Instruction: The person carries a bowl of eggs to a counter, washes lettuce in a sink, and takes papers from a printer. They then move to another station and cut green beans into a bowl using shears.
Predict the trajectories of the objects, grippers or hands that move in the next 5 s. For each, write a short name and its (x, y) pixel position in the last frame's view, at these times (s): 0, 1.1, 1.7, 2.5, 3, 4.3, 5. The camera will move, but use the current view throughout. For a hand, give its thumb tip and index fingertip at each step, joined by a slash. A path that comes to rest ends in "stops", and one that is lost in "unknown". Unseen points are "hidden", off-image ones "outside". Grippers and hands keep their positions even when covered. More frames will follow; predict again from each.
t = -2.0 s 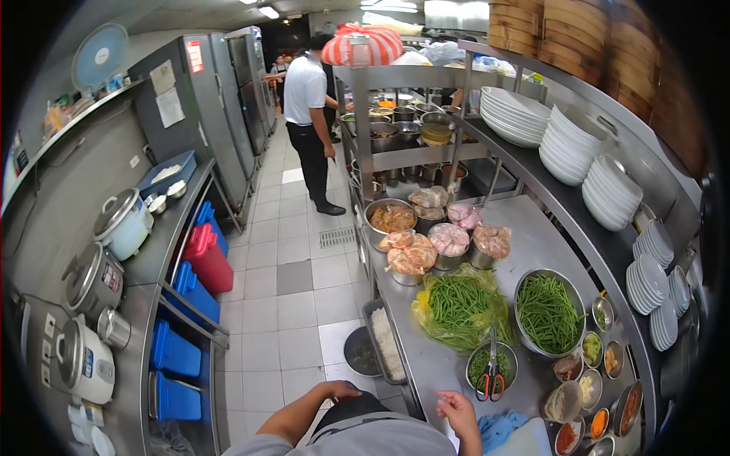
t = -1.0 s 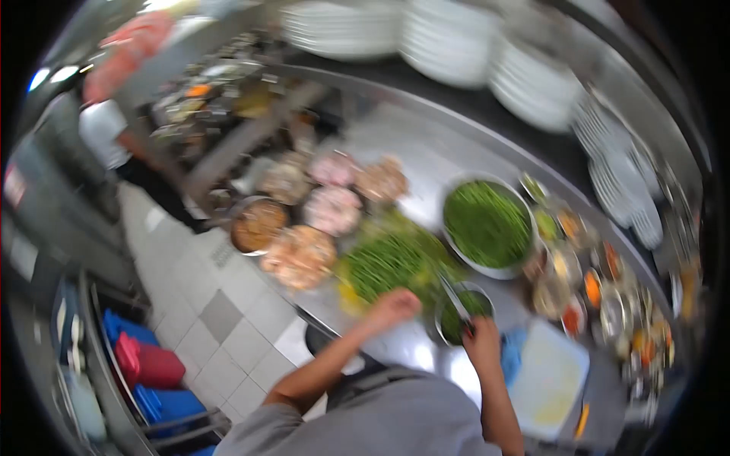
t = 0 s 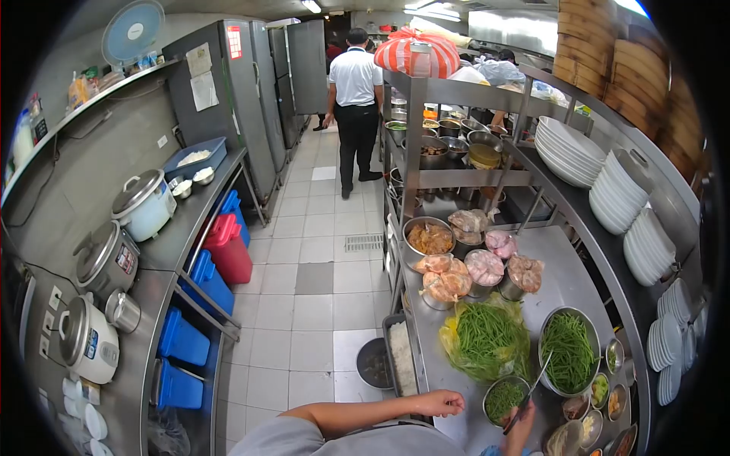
kitchen shears with red and black handles: (527, 397) (503, 430) (495, 435) outside outside (499, 433) (482, 416)
first small bunch of green beans: hidden hidden hidden hidden hidden (492, 348) (465, 396)
left hand: (459, 409)/(460, 409) (474, 405)/(473, 404) (496, 394)/(496, 395) (518, 328)/(521, 322) (517, 324)/(520, 320) (490, 345)/(495, 346) (460, 396)/(457, 403)
right hand: (513, 407)/(526, 397) (515, 429)/(504, 424) (506, 439)/(502, 434) (497, 455)/(498, 453) (493, 453)/(495, 452) (490, 438)/(499, 430) (469, 416)/(483, 407)

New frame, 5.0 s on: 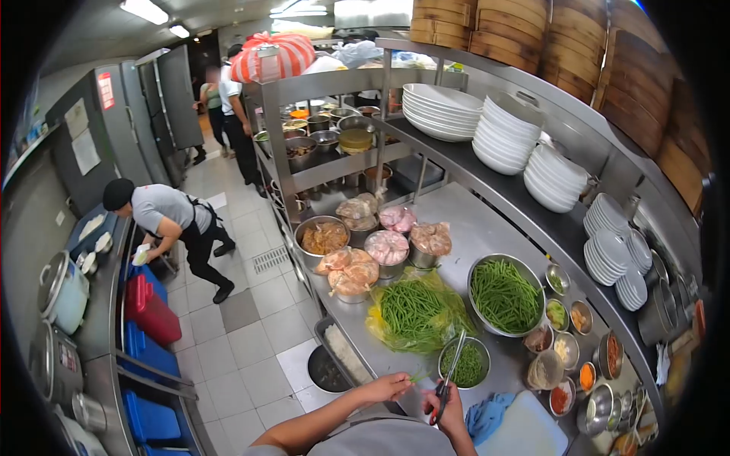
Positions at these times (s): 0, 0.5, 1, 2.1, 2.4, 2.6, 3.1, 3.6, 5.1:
kitchen shears with red and black handles: (445, 385) (393, 385) (390, 378) (416, 375) (403, 375) (403, 370) (395, 381) (410, 397) (398, 395)
first small bunch of green beans: (415, 377) (368, 396) (369, 396) (401, 400) (334, 357) (284, 317) (285, 299) (335, 362) (349, 392)
left hand: (409, 380)/(411, 386) (362, 396)/(364, 401) (362, 398)/(365, 401) (400, 402)/(398, 403) (370, 387)/(371, 390) (282, 294)/(290, 301) (275, 270)/(291, 268) (333, 346)/(337, 339) (356, 381)/(364, 379)
right hand: (428, 394)/(438, 380) (374, 393)/(391, 378) (373, 391)/(388, 372) (405, 396)/(417, 373) (396, 392)/(405, 371) (390, 388)/(402, 368) (384, 397)/(396, 376) (397, 412)/(409, 395) (393, 409)/(396, 390)

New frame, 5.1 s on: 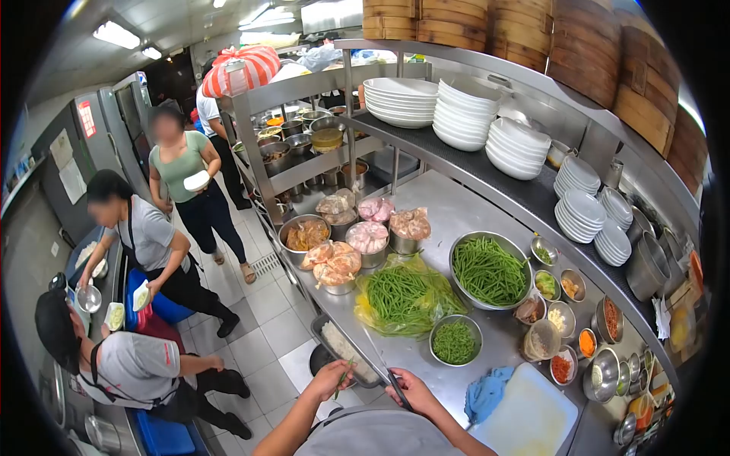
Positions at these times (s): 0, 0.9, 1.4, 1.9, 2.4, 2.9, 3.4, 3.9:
kitchen shears with red and black handles: (389, 374) (435, 379) (407, 379) (401, 389) (454, 386) (473, 383) (472, 378) (426, 393)
first small bunch of green beans: (342, 377) (396, 367) (374, 365) (365, 380) (431, 346) (438, 350) (443, 353) (382, 378)
left hand: (348, 366)/(356, 363) (396, 368)/(396, 368) (377, 368)/(380, 364) (365, 372)/(369, 372) (430, 347)/(432, 347) (456, 354)/(455, 354) (444, 355)/(447, 353) (374, 366)/(374, 363)
right hand: (385, 388)/(386, 371) (424, 396)/(427, 378) (404, 393)/(405, 374) (396, 406)/(404, 388) (447, 405)/(458, 384) (467, 394)/(471, 383) (466, 389)/(466, 380) (424, 404)/(423, 393)

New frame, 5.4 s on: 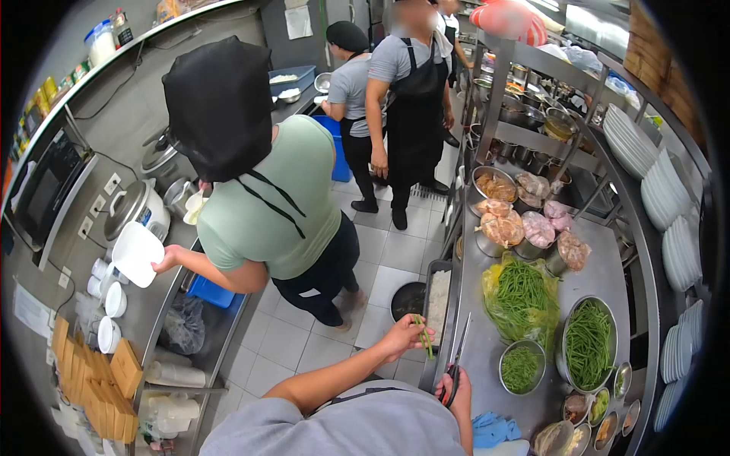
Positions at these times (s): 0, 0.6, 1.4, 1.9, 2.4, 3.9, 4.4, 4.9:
kitchen shears with red and black handles: (455, 365) (453, 360) (470, 396) (483, 403) (507, 383) (501, 399) (495, 413) (501, 418)
first small bunch of green beans: (423, 335) (429, 292) (477, 309) (495, 330) (537, 320) (534, 348) hidden hidden
left hand: (424, 322)/(426, 318) (417, 278)/(418, 280) (475, 297)/(474, 297) (488, 318)/(490, 320) (534, 310)/(535, 311) (537, 339)/(538, 339) (582, 322)/(585, 313) (542, 276)/(545, 274)
right hand: (444, 373)/(449, 364) (435, 372)/(450, 357) (458, 390)/(473, 381) (471, 409)/(478, 402) (492, 381)/(507, 382) (489, 397)/(500, 401) (481, 410)/(490, 410) (488, 414)/(499, 413)

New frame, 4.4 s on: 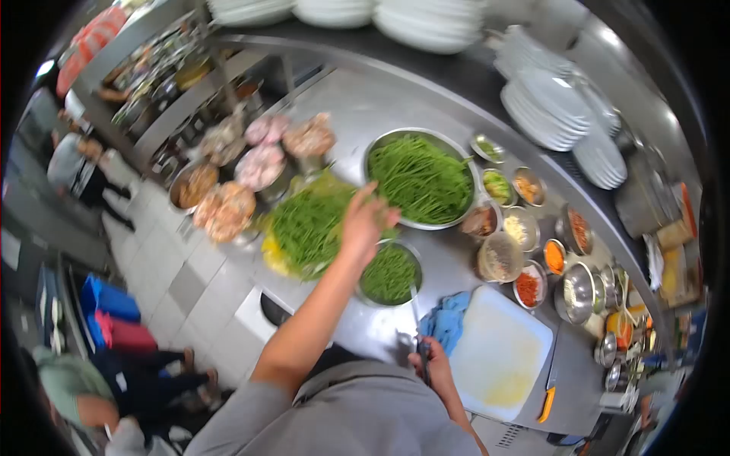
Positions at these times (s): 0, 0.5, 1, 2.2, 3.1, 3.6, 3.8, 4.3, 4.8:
kitchen shears with red and black handles: (420, 337) (431, 331) (417, 311) (415, 314) (410, 313) (418, 314) (418, 307) (413, 321) (413, 318)
second small bunch of green beans: hidden hidden hidden hidden hidden (324, 173) (353, 237) (379, 282) (382, 277)
left hand: (379, 202)/(373, 185) (300, 205)/(300, 199) (307, 171)/(307, 170) (310, 176)/(308, 178) (332, 165)/(331, 167) (330, 169)/(328, 167) (349, 222)/(354, 218) (380, 284)/(384, 281) (385, 278)/(389, 277)
right hand: (407, 356)/(415, 339) (417, 347)/(424, 330) (405, 332)/(413, 311) (402, 334)/(413, 315) (400, 331)/(410, 314) (402, 335)/(416, 315) (404, 333)/(418, 309) (406, 338)/(414, 321) (406, 341)/(423, 322)

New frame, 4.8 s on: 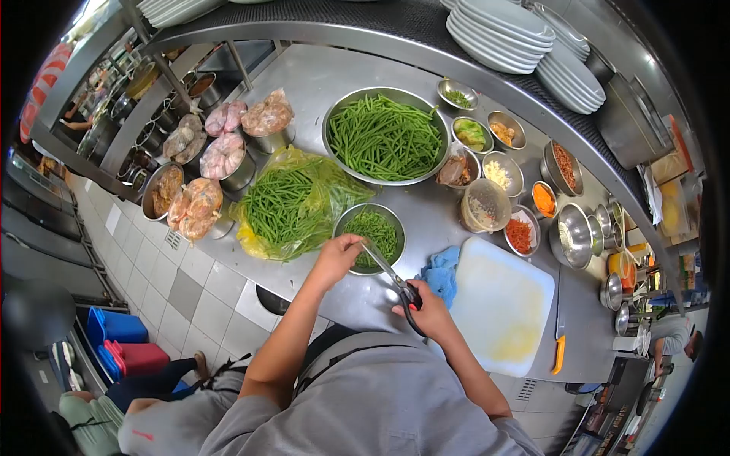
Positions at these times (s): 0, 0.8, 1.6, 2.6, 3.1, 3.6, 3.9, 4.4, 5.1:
kitchen shears with red and black handles: (398, 282) (402, 287) (392, 288) (389, 282) (402, 285) (413, 284) (401, 287) stops
second small bunch of green beans: (358, 243) (335, 226) (328, 233) (340, 236) (370, 144) hidden hidden hidden hidden
left hand: (361, 243)/(365, 242) (336, 216)/(339, 213) (328, 224)/(328, 223) (338, 227)/(338, 224) (369, 145)/(363, 131) (264, 162)/(261, 156) (265, 152)/(259, 149) (264, 151)/(257, 149) (263, 149)/(258, 156)
right hand: (394, 308)/(410, 284) (398, 311)/(407, 284) (388, 310)/(394, 291) (382, 303)/(391, 281) (396, 307)/(403, 287) (404, 307)/(413, 287) (395, 309)/(404, 289) stops

